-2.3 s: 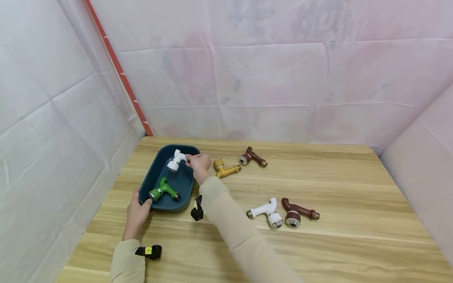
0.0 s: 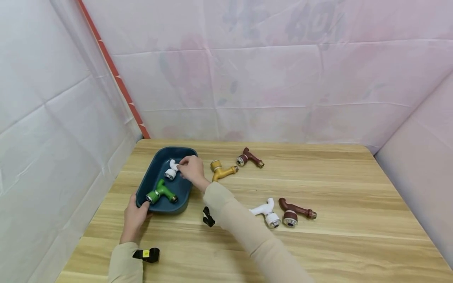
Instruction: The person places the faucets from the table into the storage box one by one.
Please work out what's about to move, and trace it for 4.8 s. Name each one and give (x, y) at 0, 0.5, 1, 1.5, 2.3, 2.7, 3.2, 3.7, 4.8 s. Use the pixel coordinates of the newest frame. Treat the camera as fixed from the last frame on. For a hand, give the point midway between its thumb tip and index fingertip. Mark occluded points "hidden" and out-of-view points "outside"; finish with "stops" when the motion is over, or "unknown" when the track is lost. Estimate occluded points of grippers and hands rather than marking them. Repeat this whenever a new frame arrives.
right hand: (182, 167) (183, 167) (187, 168) (194, 170) (209, 174) (217, 174) (229, 179) (246, 181) (279, 192)

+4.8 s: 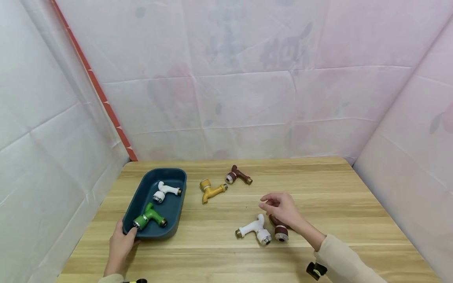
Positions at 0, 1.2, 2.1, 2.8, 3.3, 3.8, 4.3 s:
right hand: (268, 206) (301, 216) (302, 226) (302, 232) (302, 233) (302, 230) (302, 224)

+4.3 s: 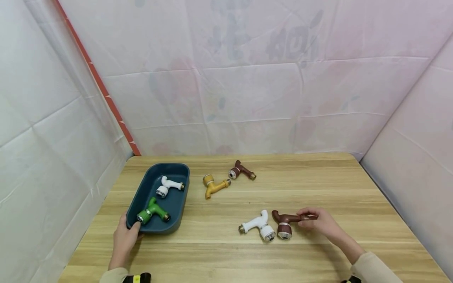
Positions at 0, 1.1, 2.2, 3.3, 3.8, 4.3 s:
long brown faucet: (287, 220) (285, 214) (279, 208) (267, 199) (261, 196) (256, 192)
right hand: (306, 221) (308, 215) (302, 210) (289, 201) (282, 197) (277, 193)

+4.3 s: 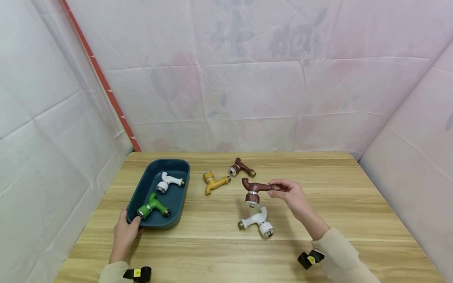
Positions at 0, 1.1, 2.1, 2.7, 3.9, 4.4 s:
long brown faucet: (256, 189) (241, 184) (236, 170) (227, 174) (211, 174) (204, 175)
right hand: (276, 190) (261, 183) (256, 170) (245, 172) (226, 172) (218, 172)

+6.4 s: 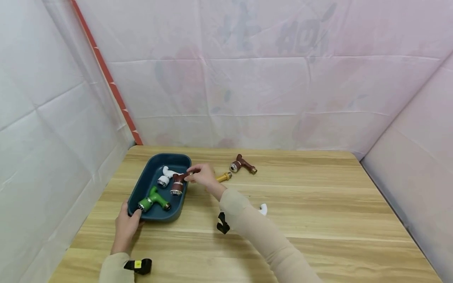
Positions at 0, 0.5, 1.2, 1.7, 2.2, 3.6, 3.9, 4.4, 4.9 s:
long brown faucet: (179, 180) (178, 184) (176, 186) (166, 188) stops
right hand: (191, 176) (186, 181) (184, 180) (179, 181) (185, 180) (208, 176) (215, 174) (228, 169) (235, 167)

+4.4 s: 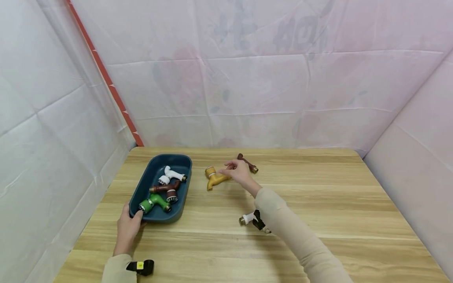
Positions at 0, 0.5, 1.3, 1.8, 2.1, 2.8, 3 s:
right hand: (228, 169) (236, 166) (244, 158) stops

